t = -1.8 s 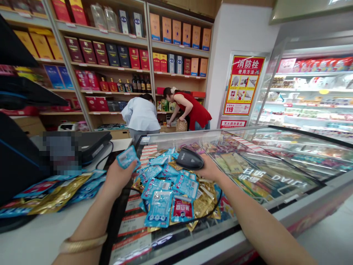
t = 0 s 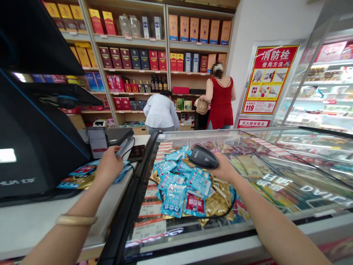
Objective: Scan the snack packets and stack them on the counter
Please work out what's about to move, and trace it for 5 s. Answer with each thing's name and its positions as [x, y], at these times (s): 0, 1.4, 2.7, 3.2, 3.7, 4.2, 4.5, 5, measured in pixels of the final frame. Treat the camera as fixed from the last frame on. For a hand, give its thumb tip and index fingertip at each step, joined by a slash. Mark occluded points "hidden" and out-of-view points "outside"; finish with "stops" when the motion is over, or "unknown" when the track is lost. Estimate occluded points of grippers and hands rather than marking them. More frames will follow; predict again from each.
blue snack packet: hidden [169, 154] [164, 149] [92, 158] hidden hidden hidden hidden
blue snack packet: [165, 167] [165, 167] [165, 167] [165, 167] [165, 167] [166, 164] [166, 164] [166, 157]
left hand: [123, 154]/[121, 150] [168, 154]/[161, 147] [163, 150]/[159, 146] [92, 159]/[93, 160] [124, 156]/[125, 152] [165, 170]/[160, 167] [165, 170]/[159, 166] [164, 157]/[157, 154]

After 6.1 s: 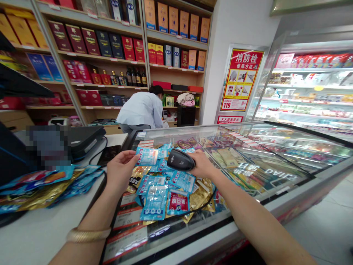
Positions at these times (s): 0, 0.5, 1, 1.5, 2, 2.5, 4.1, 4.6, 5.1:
black barcode scanner: [180, 160] [183, 159] [184, 158] [184, 158] [183, 157] [183, 156] [181, 159] [185, 155] [185, 154]
blue snack packet: [147, 157] [126, 152] [24, 177] hidden hidden hidden hidden hidden hidden
gold snack packet with printed front: [137, 179] [137, 179] [137, 179] [137, 179] [142, 169] [141, 153] [140, 160] hidden hidden
left hand: [142, 155]/[135, 154] [118, 155]/[118, 155] [16, 180]/[26, 183] [101, 163]/[99, 156] [138, 178]/[135, 168] [136, 154]/[137, 152] [141, 165]/[142, 160] unknown

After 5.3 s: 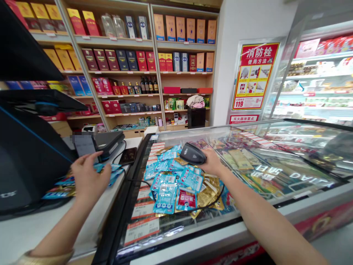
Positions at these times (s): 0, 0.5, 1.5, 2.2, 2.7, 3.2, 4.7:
blue snack packet: [164, 180] [164, 178] [158, 154] [158, 155] [133, 154] [123, 170] hidden
blue snack packet: [166, 198] [166, 198] [166, 198] [166, 198] [166, 198] [166, 198] [148, 151]
left hand: [110, 162]/[105, 154] [162, 181]/[159, 173] [164, 161]/[159, 161] [163, 161]/[159, 163] [129, 161]/[128, 160] [122, 174]/[122, 177] [153, 152]/[147, 151]
right hand: [192, 165]/[192, 158] [196, 162]/[196, 159] [192, 168]/[193, 166] [191, 169]/[190, 166] [192, 167]/[189, 162] [192, 166]/[190, 162] [196, 160]/[196, 158]

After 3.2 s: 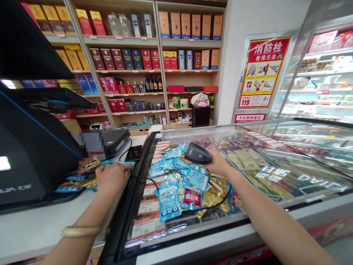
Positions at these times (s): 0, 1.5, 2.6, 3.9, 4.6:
blue snack packet: [169, 202] [155, 148] [162, 153] hidden [122, 166]
left hand: [128, 170]/[128, 173] [158, 150]/[153, 148] [166, 158]/[162, 155] [138, 158]/[135, 152] [161, 173]/[157, 157]
right hand: [197, 165]/[195, 161] [201, 159]/[201, 157] [196, 168]/[197, 165] [197, 164]/[198, 161] [199, 166]/[199, 163]

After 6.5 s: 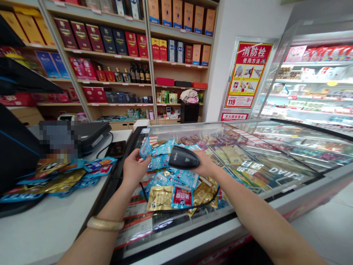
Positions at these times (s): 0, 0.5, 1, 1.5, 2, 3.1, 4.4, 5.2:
black barcode scanner: [184, 158] [186, 156] [187, 154] [188, 150] [188, 151] [184, 156] [188, 153] [191, 147]
blue snack packet: [146, 148] [140, 148] [111, 160] [110, 158] [110, 158] [110, 158] [110, 158] hidden
blue snack packet: [159, 162] [159, 162] [159, 162] [159, 162] [153, 164] [145, 147] [107, 151] [100, 159]
left hand: [152, 155]/[148, 156] [140, 153]/[136, 154] [107, 162]/[107, 161] [141, 156]/[138, 147] [154, 170]/[151, 161] [151, 155]/[148, 155] [105, 158]/[105, 155] [149, 158]/[146, 152]
right hand: [183, 168]/[183, 166] [185, 167]/[185, 163] [184, 166]/[182, 158] [187, 161]/[189, 159] [188, 161]/[191, 160] [185, 167]/[184, 163] [185, 165]/[182, 157] [190, 159]/[188, 154]

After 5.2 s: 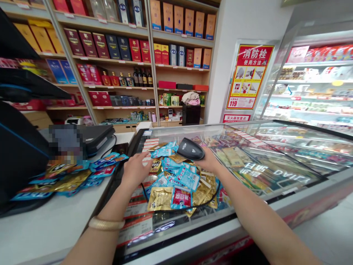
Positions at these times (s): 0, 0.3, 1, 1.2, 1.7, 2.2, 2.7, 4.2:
gold snack packet: [156, 166] [156, 164] [153, 150] [154, 150] [154, 149] [148, 143] [97, 160] [97, 162]
blue snack packet: hidden hidden hidden hidden hidden [145, 160] [145, 160] [144, 149]
left hand: [150, 159]/[148, 154] [159, 167]/[152, 164] [148, 153]/[150, 155] [151, 153]/[152, 156] [151, 152]/[152, 158] [139, 151]/[142, 146] [104, 161]/[103, 162] [145, 152]/[137, 150]

